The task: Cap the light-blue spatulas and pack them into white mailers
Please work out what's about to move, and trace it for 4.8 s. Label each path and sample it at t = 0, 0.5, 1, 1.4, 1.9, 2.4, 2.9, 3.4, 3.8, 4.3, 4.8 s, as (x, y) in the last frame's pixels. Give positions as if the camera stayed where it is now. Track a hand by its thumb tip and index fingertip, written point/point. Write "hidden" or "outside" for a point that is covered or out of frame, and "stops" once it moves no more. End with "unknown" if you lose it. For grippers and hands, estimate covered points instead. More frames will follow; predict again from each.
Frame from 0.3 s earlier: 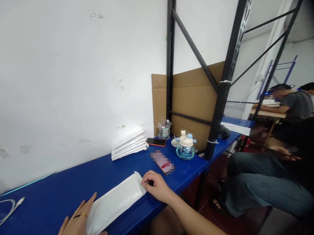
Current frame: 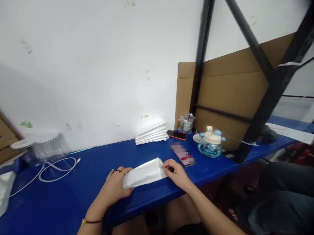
white padded mailer: (141, 174) (141, 173) (141, 165) (144, 159) (143, 158) (138, 157) (119, 162) (110, 158) (101, 157) (94, 154) (113, 149)
left hand: (129, 188)/(133, 170) (127, 186)/(132, 171) (126, 174)/(132, 161) (129, 165)/(136, 152) (127, 162)/(135, 148) (121, 163)/(129, 146) (104, 169)/(112, 154) (91, 166)/(102, 148) (80, 164)/(89, 146) (73, 163)/(81, 146) (102, 158)/(104, 146)
right hand: (166, 169)/(163, 169) (166, 167)/(164, 166) (163, 175)/(164, 154) (169, 152)/(161, 153) (159, 154)/(157, 155) (155, 150)/(156, 156) (156, 148)/(158, 154) (155, 151)/(158, 154) (156, 152)/(158, 155) (158, 151)/(159, 154) (164, 150)/(162, 150)

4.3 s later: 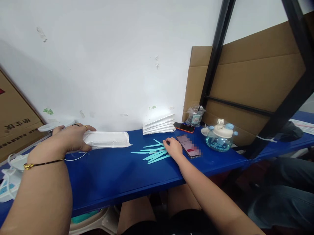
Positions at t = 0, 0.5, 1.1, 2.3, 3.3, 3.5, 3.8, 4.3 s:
white padded mailer: (105, 139) (122, 137) (123, 141) stops
light-blue spatula: hidden hidden hidden hidden (154, 148) (154, 144) (150, 144) (149, 144)
left hand: (88, 145)/(94, 131) (112, 143)/(113, 133) (123, 146)/(126, 140) (145, 141)/(145, 142) (150, 149)/(151, 147) (147, 145)/(148, 146) (144, 144)/(145, 144) (148, 145)/(148, 143)
right hand: (165, 141)/(165, 143) (171, 140)/(168, 140) (164, 143)/(164, 144) (160, 138)/(161, 139) (162, 147)/(162, 148) (164, 143)/(163, 144) (164, 142)/(164, 142) (165, 146)/(165, 146)

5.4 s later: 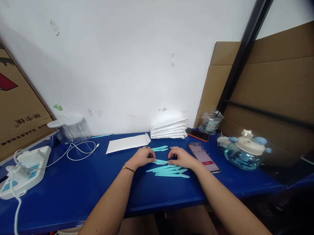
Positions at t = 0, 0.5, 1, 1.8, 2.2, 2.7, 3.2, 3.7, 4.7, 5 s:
light-blue spatula: (162, 161) (161, 158) (156, 151) hidden hidden hidden hidden hidden hidden hidden
light-blue spatula: hidden (154, 163) (154, 163) (156, 151) hidden hidden hidden hidden hidden hidden
light-blue spatula: (159, 168) (159, 168) (159, 168) (159, 168) (159, 166) (158, 152) hidden hidden hidden hidden
light-blue spatula: hidden hidden hidden (168, 169) (168, 169) (168, 169) (168, 164) (157, 151) hidden hidden
light-blue spatula: hidden hidden hidden hidden hidden (171, 172) (171, 172) (171, 172) (157, 158) (157, 159)
small clear cap: hidden (169, 158) (176, 149) hidden hidden hidden hidden hidden hidden hidden
small clear cap: hidden hidden hidden hidden (171, 161) (174, 152) hidden hidden hidden hidden
small clear cap: hidden hidden hidden hidden hidden hidden (177, 164) (177, 151) hidden hidden
small clear cap: hidden hidden hidden hidden hidden hidden hidden (184, 170) (176, 149) hidden
left hand: (156, 160)/(155, 159) (156, 158)/(154, 159) (153, 159)/(151, 155) (154, 152)/(153, 150) (160, 164)/(157, 162) (153, 153)/(153, 154) (162, 161)/(161, 161) (151, 152)/(150, 153) (152, 152)/(152, 152) (157, 154)/(158, 154)
right hand: (169, 162)/(170, 160) (169, 157)/(169, 157) (178, 147)/(176, 147) (175, 150)/(175, 149) (171, 163)/(172, 162) (176, 151)/(177, 152) (177, 164)/(178, 164) (180, 152)/(179, 153) (178, 152)/(178, 152) (183, 176)/(184, 175)

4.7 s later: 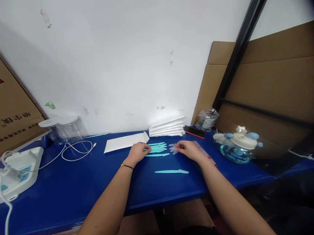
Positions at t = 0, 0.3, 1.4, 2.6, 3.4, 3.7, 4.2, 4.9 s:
light-blue spatula: (171, 172) (170, 172) (166, 177) (162, 168) (162, 169) (163, 169) (163, 169) (160, 168)
small clear cap: (184, 172) (183, 172) (176, 175) (174, 153) (179, 162) (177, 164) (176, 166) (181, 158)
left hand: (151, 149)/(151, 150) (157, 151)/(157, 151) (161, 178)/(162, 180) (155, 172)/(157, 177) (155, 172)/(158, 175) (156, 173)/(158, 177) (156, 173)/(158, 177) (155, 162)/(155, 159)
right hand: (177, 149)/(177, 149) (182, 171)/(184, 171) (177, 175)/(177, 177) (176, 154)/(175, 154) (185, 162)/(180, 160) (182, 165)/(178, 163) (181, 167)/(178, 165) (186, 159)/(184, 157)

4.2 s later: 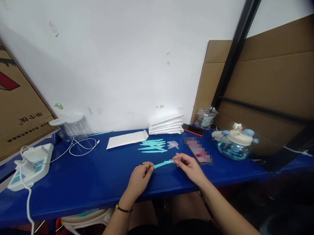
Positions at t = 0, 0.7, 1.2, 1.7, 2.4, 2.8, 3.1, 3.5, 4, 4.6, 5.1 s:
light-blue spatula: (154, 151) (154, 151) (156, 153) (157, 155) (165, 158) (166, 160) (166, 164) stops
light-blue spatula: hidden hidden hidden hidden hidden hidden hidden (156, 147) (157, 148) (159, 148) (157, 157)
small clear cap: (172, 161) (179, 154) (177, 150) (180, 155) (176, 157) (174, 160) (177, 166) stops
small clear cap: hidden hidden hidden hidden hidden hidden hidden (173, 142) (169, 147) (168, 149) (168, 155)
left hand: (153, 167)/(155, 170) (152, 157)/(153, 154) (153, 151)/(152, 154) (151, 155)/(152, 159) (158, 156)/(159, 160) (161, 158)/(163, 160) (151, 147)/(154, 143) (151, 147)/(152, 148) (150, 147)/(152, 149) (152, 149)/(153, 151) (150, 150)/(151, 147)
right hand: (176, 161)/(173, 160) (182, 154)/(180, 153) (182, 156)/(176, 153) (181, 155)/(179, 155) (180, 157)/(178, 157) (177, 160)/(175, 161) (178, 149)/(177, 149) (176, 145)/(175, 146) (172, 147)/(170, 147) (170, 149)/(167, 150) (175, 146)/(171, 145)

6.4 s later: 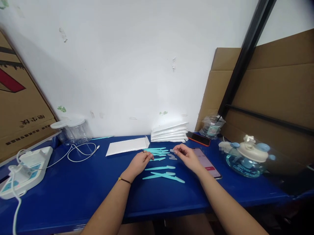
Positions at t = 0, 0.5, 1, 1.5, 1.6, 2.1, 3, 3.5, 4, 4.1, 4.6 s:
light-blue spatula: (158, 155) (159, 155) (159, 155) (162, 160) (161, 163) (159, 166) (159, 166) hidden hidden hidden hidden
light-blue spatula: hidden hidden hidden hidden hidden (158, 155) (159, 158) (162, 164) stops
small clear cap: (172, 151) (171, 152) (171, 151) (169, 160) (169, 163) (170, 164) hidden hidden hidden hidden hidden
small clear cap: hidden hidden hidden hidden hidden (171, 157) (168, 157) (169, 164) stops
left hand: (152, 154)/(154, 160) (153, 154)/(154, 161) (152, 154)/(153, 161) (156, 160)/(155, 165) (156, 161)/(155, 164) (151, 160)/(151, 162) (150, 159)/(153, 159) (155, 161)/(158, 161) (152, 158)/(153, 156) stops
right hand: (176, 151)/(174, 151) (174, 152)/(173, 152) (175, 152)/(173, 152) (170, 161)/(169, 161) (171, 164)/(170, 163) (174, 159)/(173, 161) (171, 156)/(169, 159) (170, 160)/(168, 161) (172, 157)/(171, 159) (172, 158)/(172, 159) (174, 155)/(173, 157)

